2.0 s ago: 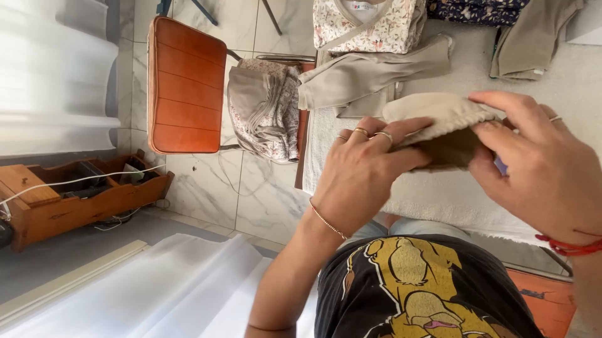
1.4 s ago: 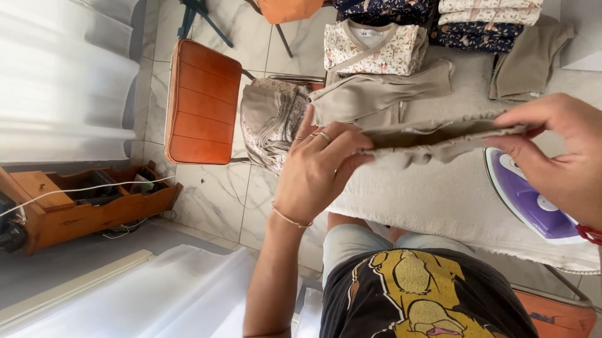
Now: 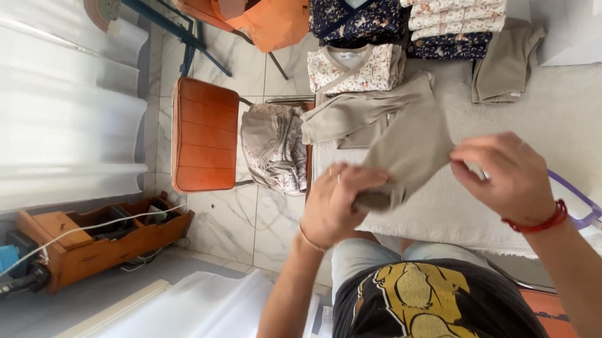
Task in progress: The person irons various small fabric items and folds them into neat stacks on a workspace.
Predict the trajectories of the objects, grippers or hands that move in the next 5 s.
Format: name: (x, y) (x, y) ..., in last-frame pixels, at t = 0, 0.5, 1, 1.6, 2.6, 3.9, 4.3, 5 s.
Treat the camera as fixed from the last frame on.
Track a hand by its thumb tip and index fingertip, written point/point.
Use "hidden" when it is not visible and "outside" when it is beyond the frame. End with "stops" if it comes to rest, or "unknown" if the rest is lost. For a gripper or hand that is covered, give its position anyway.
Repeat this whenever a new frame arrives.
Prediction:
beige baby pants: (411, 146) (415, 188) (412, 192) (414, 187) (507, 92) (521, 49) stops
beige baby pants: (353, 111) (353, 111) (353, 111) (353, 111) (353, 111) (477, 94) (464, 164) (440, 174)
left hand: (371, 182)/(378, 178) (386, 249)/(380, 238) (382, 246)/(384, 251) (385, 238)/(386, 236) (447, 115)/(438, 102) (456, 110)/(466, 91) (466, 186)/(432, 178) (386, 202)/(397, 144)
right hand: (450, 158)/(455, 155) (430, 217)/(429, 214) (434, 139)/(436, 134) (402, 233)/(403, 230) (492, 116)/(510, 97) (492, 101)/(486, 84) (516, 139)/(492, 129) (516, 184)/(490, 174)

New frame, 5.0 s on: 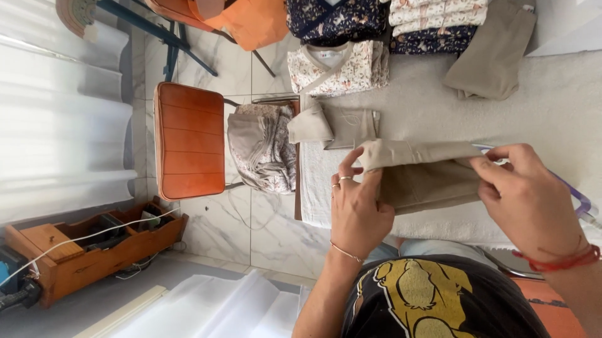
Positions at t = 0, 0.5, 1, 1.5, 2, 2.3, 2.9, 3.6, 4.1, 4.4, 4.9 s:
beige baby pants: (425, 174) (435, 196) (439, 204) (428, 168) (445, 137) (422, 178) (391, 166) (391, 166) (395, 174) (396, 177) (389, 166)
purple and white steam iron: (569, 192) (569, 192) (569, 192) (569, 192) (569, 192) (569, 192) (569, 192) (569, 192) (569, 192) (502, 191) (395, 209)
left hand: (371, 206)/(379, 147) (383, 204)/(381, 174) (388, 224)/(414, 187) (361, 188)/(364, 179) (376, 162)/(355, 155) (394, 217)/(389, 230) (352, 202)/(349, 207) (363, 212)/(349, 210) (354, 210)/(339, 215) (352, 203)/(364, 190) (344, 201)/(348, 186)
right hand: (502, 182)/(475, 173) (496, 196)/(479, 147) (481, 205)/(481, 187) (479, 167)/(483, 154) (528, 128)/(520, 98) (432, 99)/(387, 119) (499, 189)/(490, 184) (450, 188)/(462, 182) (525, 187)/(530, 175) (501, 198)/(506, 168) (381, 223)/(370, 203)

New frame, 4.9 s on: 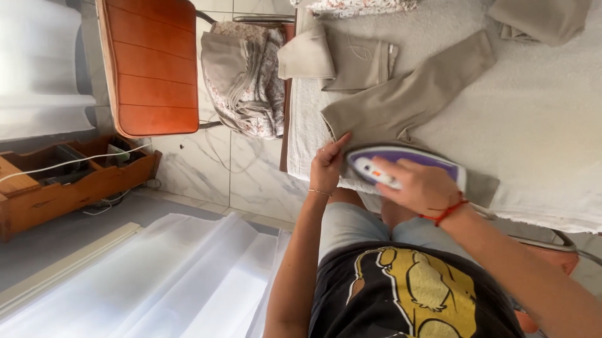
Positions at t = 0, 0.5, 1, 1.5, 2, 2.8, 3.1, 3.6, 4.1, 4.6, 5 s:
beige baby pants: (395, 117) (403, 131) (450, 184) (391, 151) (376, 151) (367, 144) (350, 157) (402, 161) (473, 117) (562, 89) (570, 112)
purple and white steam iron: (404, 172) (542, 208) (584, 139) (584, 139) (462, 159) (448, 172) (376, 143) (562, 131) stops
left hand: (339, 154)/(347, 136) (342, 125)/(327, 131) (436, 223)/(459, 223) (342, 110)/(341, 112) (352, 146)/(327, 123) (326, 147)/(315, 142) (328, 144)/(319, 141) (373, 175)/(358, 175) (428, 136)/(431, 96) (512, 106)/(507, 83) (548, 103)/(524, 82)
right hand: (381, 184)/(372, 160) (533, 208)/(537, 177) (448, 185)/(438, 182) (545, 163)/(544, 155) (461, 177)/(457, 145) (455, 191)/(442, 163) (376, 156)/(377, 127) (473, 154)/(505, 115) (490, 143)/(500, 113) (541, 115)/outside (600, 102)/outside

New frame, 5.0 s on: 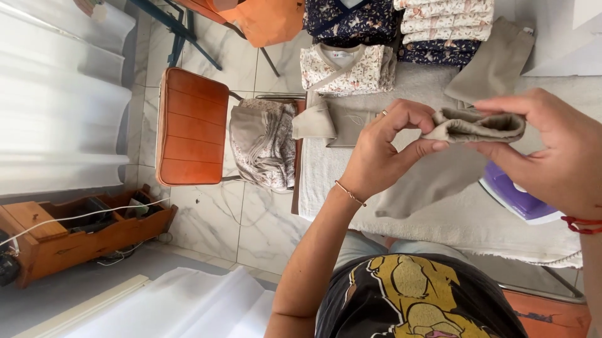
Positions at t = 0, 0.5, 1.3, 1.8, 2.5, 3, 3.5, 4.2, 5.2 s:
beige baby pants: (456, 150) (439, 144) (419, 182) (417, 187) (415, 184) (420, 167) (419, 175) hidden hidden
left hand: (441, 145)/(428, 135) (414, 190)/(421, 192) (397, 231)/(388, 226) (394, 231)/(387, 227) (407, 220)/(408, 205) (405, 175)/(391, 164) (409, 193)/(395, 199) (388, 179)/(387, 177) (280, 185)/(266, 175)
right hand: (473, 145)/(483, 100) (449, 223)/(446, 207) (421, 127)/(423, 120) (412, 130)/(411, 126) (439, 200)/(408, 206) (420, 189)/(442, 173) (448, 211)/(457, 204) unknown

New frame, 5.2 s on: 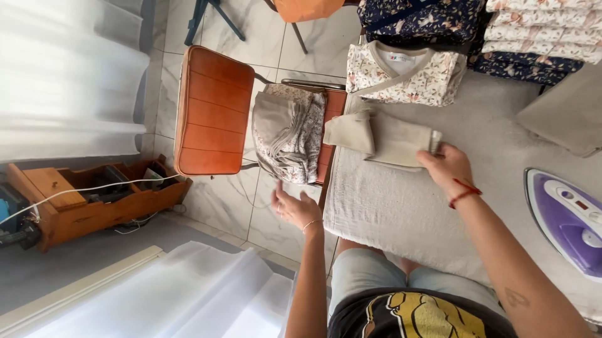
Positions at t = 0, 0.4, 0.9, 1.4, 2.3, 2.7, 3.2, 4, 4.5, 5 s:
beige baby pants with leaf motif: (384, 139) (422, 167) (455, 221) (447, 205) (498, 214) (498, 214) (475, 199) (451, 187) (444, 189) (474, 197)
purple and white steam iron: (567, 218) (567, 218) (578, 228) (484, 258) (493, 258) (475, 252) (475, 243) (469, 229) (471, 229) (539, 259)
left hand: (306, 192)/(292, 180) (478, 213)/(455, 158) (471, 238)/(474, 215) (406, 163)/(395, 165) (481, 191)/(476, 194) (413, 159)/(395, 156) (405, 178)/(396, 178) (394, 169)/(410, 160) (408, 166)/(395, 156) (411, 150)/(405, 141)
right hand: (419, 157)/(428, 156) (462, 227)/(462, 186) (583, 243)/outside (470, 273)/(480, 245) (479, 259)/(503, 248) (460, 260)/(479, 238) (458, 251)/(477, 227) (449, 234)/(465, 209) (453, 230)/(472, 207) (536, 256)/(561, 244)

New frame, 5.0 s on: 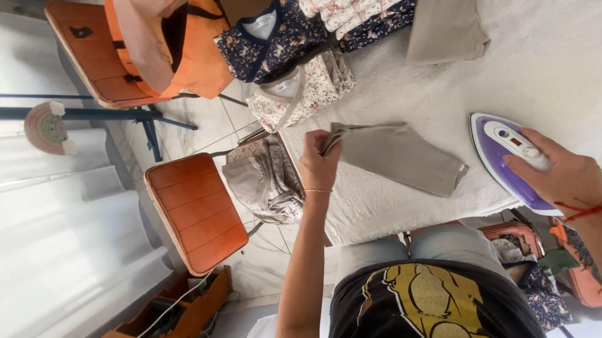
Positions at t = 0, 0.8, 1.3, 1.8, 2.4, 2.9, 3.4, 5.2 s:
beige baby pants with leaf motif: (400, 157) (425, 165) (423, 151) (423, 151) (407, 163) (380, 158) (380, 158) hidden
purple and white steam iron: (515, 158) (503, 142) (389, 168) (385, 160) (506, 153) (477, 148) (423, 167) (579, 92)
left hand: (341, 145)/(331, 141) (428, 193)/(413, 154) (345, 206)/(353, 216) (338, 197)/(347, 208) (389, 170)/(380, 173) (434, 211)/(440, 198) (370, 173)/(362, 171) (365, 171)/(355, 160)
right hand: (508, 158)/(525, 133) (494, 142)/(507, 118) (381, 181)/(382, 153) (378, 164)/(386, 138) (504, 147)/(525, 119) (481, 156)/(488, 118) (425, 180)/(416, 152) unknown

